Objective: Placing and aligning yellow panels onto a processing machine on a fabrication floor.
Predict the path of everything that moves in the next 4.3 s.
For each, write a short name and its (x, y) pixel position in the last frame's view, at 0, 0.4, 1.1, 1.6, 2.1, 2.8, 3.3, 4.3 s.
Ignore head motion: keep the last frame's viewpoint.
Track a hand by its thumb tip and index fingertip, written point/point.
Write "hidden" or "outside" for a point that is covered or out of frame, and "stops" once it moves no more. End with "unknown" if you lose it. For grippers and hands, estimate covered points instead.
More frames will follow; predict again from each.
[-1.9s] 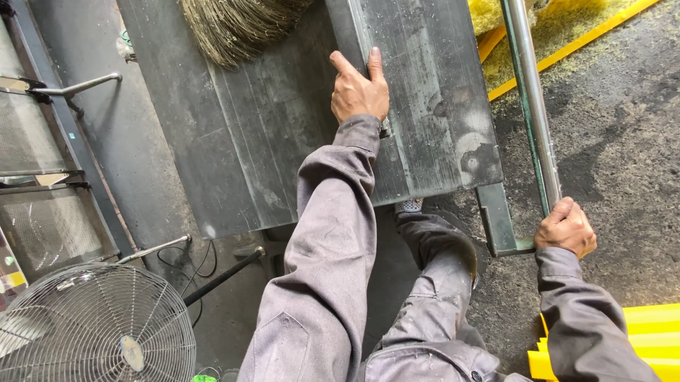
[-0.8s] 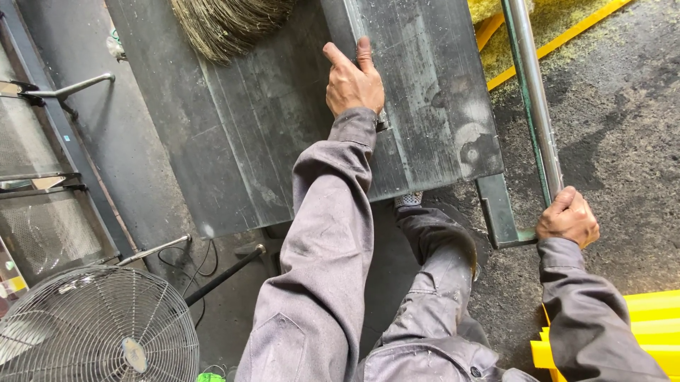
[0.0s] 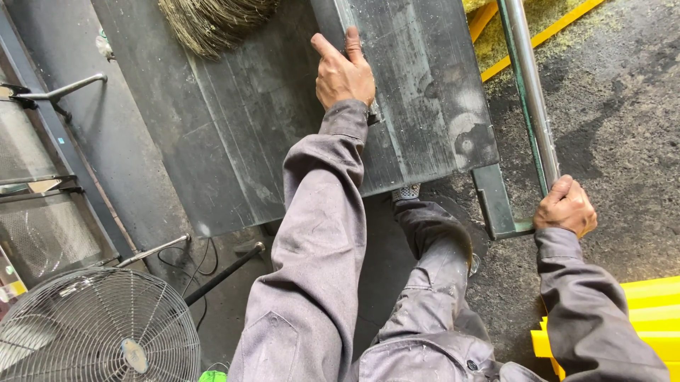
large yellow plastic panel: hidden hidden hidden (455, 13) (512, 16) (548, 54) (571, 78) (635, 119)
yellow plastic strip: hidden hidden hidden (389, 25) (379, 28) (400, 58) (412, 81) (484, 144)
left hand: (351, 29)/(321, 38) (357, 28)/(324, 37) (353, 13)/(322, 21) (355, 18)/(325, 26) (354, 17)/(323, 26) (364, 15)/(322, 14) (375, 22)/(327, 15) (504, 1)/outside
right hand: (568, 179)/(558, 190) (572, 177)/(563, 187) (573, 174)/(564, 186) (576, 159)/(577, 155) (395, 18)/outside (402, 96)/(416, 51) (424, 143)/(436, 101) (479, 211)/(492, 172)

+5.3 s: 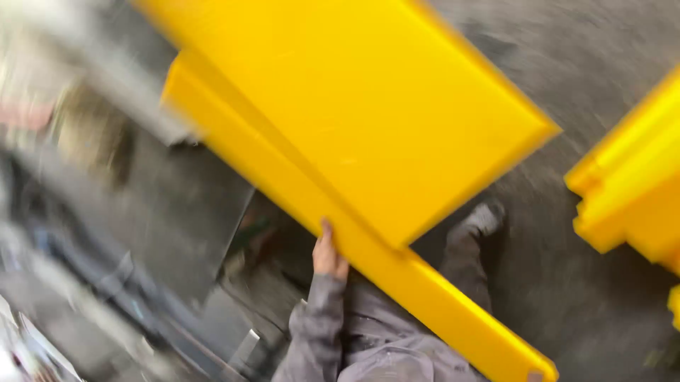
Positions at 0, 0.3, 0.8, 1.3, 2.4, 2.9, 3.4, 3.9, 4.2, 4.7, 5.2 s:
yellow plastic strip: (345, 228) (376, 249) (582, 242) (670, 254) outside hidden hidden hidden hidden hidden hidden
left hand: (323, 222)/(336, 214) (368, 248)/(367, 238) (573, 259)/(565, 246) (591, 230)/(595, 219) (200, 215)/(190, 219) (110, 107)/(114, 116) (107, 61)/(115, 81) (113, 63)/(122, 81) (111, 64)/(119, 83) (108, 65)/(119, 84) (110, 69)/(120, 89)
right hand: (533, 360)/(530, 356) (524, 360)/(513, 365) (476, 380)/(457, 372) (551, 317)/(536, 306) (506, 108)/(506, 105) (314, 67)/(343, 57) (308, 82)/(331, 67) (309, 80)/(333, 68) (310, 80)/(333, 67) (312, 78)/(337, 67) (308, 68)/(332, 56)

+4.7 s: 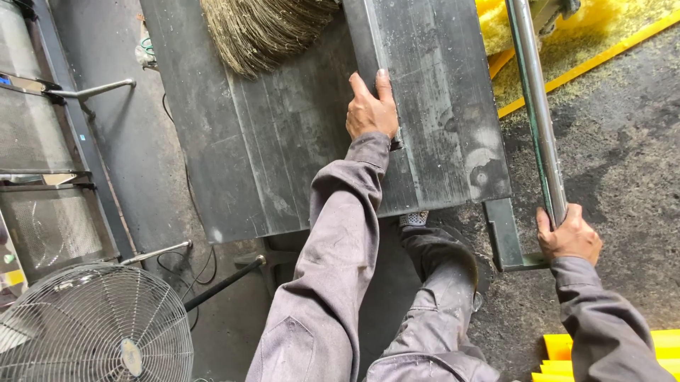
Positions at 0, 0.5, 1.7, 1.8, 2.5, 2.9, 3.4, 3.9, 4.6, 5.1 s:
left hand: (383, 72)/(356, 74) (379, 75)/(352, 79) (372, 79)/(346, 84) (371, 80)/(345, 84) (373, 74)/(348, 78) (376, 70)/(349, 74) (379, 67)/(353, 71) (385, 66)/(356, 70) (389, 60)/(361, 63) (390, 56)/(362, 59)
right hand: (541, 210)/(566, 215) (546, 201)/(572, 205) (554, 186)/(582, 191) (555, 186)/(582, 190) (559, 183)/(586, 186) (561, 181)/(588, 186) (562, 183)/(588, 188) (565, 186)/(591, 191) stops

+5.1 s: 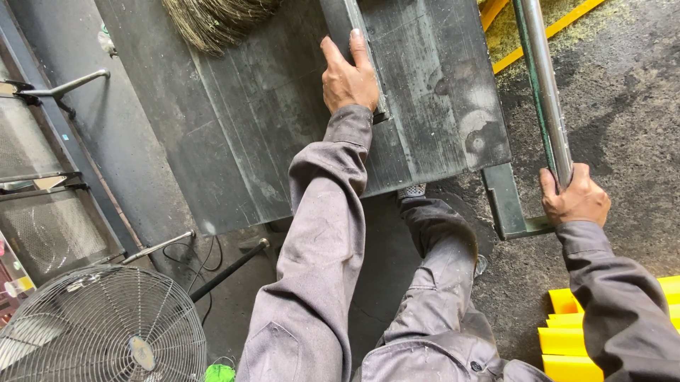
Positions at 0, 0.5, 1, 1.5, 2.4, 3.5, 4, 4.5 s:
large yellow plastic panel: hidden (438, 4) (438, 4) (524, 34) (527, 65) (538, 28) (523, 47) (523, 47)
yellow plastic strip: hidden (386, 41) (386, 41) (386, 41) (406, 79) (429, 27) (405, 73) (434, 154)
left hand: (354, 34)/(328, 36) (355, 36)/(329, 39) (358, 45)/(330, 48) (363, 48)/(336, 47) (370, 30)/(329, 12) outside (443, 62)/(400, 23) (429, 128)/(426, 118)
right hand: (543, 171)/(568, 179) (552, 169)/(574, 175) (586, 170)/(590, 175) (451, 73)/(463, 50) (416, 121)/(425, 73) (440, 153)/(446, 111) (433, 252)/(426, 262) (448, 332)/(457, 318)

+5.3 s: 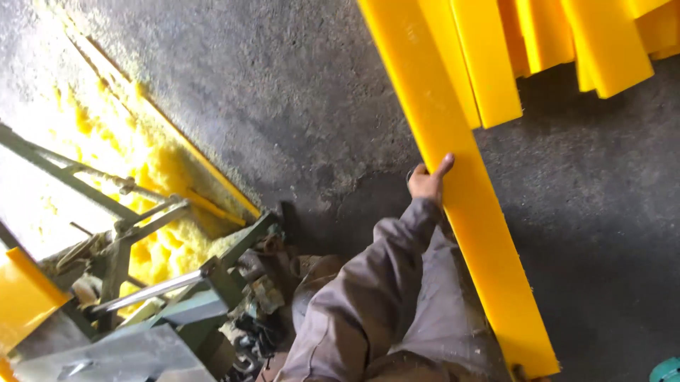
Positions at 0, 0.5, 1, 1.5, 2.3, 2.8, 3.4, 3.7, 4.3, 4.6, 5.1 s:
yellow plastic strip: (462, 180) (506, 110) (522, 85) (502, 45) stops
left hand: (449, 157)/(443, 162) (457, 183)/(457, 175) (323, 299)/(326, 290) (286, 377)/(286, 368) (190, 345)/(198, 354) (193, 339)/(201, 347) (193, 342)/(202, 351) (193, 345)/(201, 355) (195, 353)/(205, 363) stops
right hand: (525, 368)/(526, 363) (521, 212)/(512, 212) (507, 163)/(509, 150) (333, 158)/(332, 154) (245, 235)/(257, 226) (246, 230)/(258, 223) (237, 229)/(249, 222) (237, 228)/(250, 221) (234, 225)/(246, 219) (229, 222)/(241, 215) (225, 217)/(236, 211)

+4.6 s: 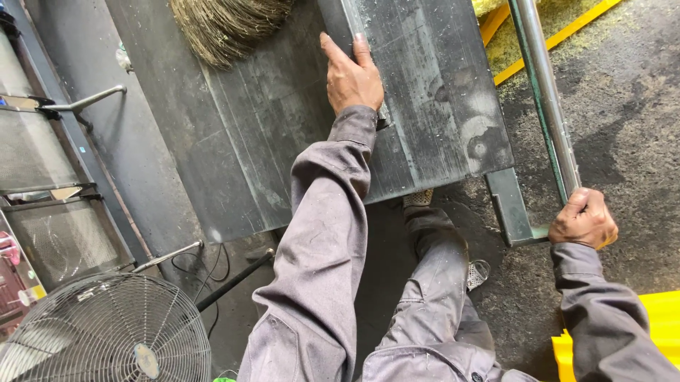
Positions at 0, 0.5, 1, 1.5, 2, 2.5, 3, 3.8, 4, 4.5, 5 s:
large yellow plastic panel: hidden hidden hidden hidden hidden hidden (486, 13) (517, 54) (514, 57) (515, 97) (529, 113)
yellow plastic strip: hidden hidden hidden hidden hidden hidden (424, 23) (416, 48) (414, 59) (431, 90) (451, 109)
left hand: (357, 36)/(319, 34) (358, 37)/(319, 36) (364, 32)/(325, 32) (371, 27)/(333, 23) (374, 21)/(336, 15) (375, 15)/(338, 9) (381, 10)/(344, 0) (385, 18)/(344, 8) (380, 23)/(337, 6) (407, 39)/(358, 11) (442, 40)/outside
right hand: (583, 193)/(576, 204) (594, 182)/(586, 191) (597, 183)/(588, 195) (595, 192)/(586, 203) (596, 195)/(586, 203) (600, 200)/(590, 208) (597, 205)/(584, 214) (411, 62)/(419, 19) (408, 77)/(415, 32) (425, 150)/(428, 113) (437, 185)/(441, 148)

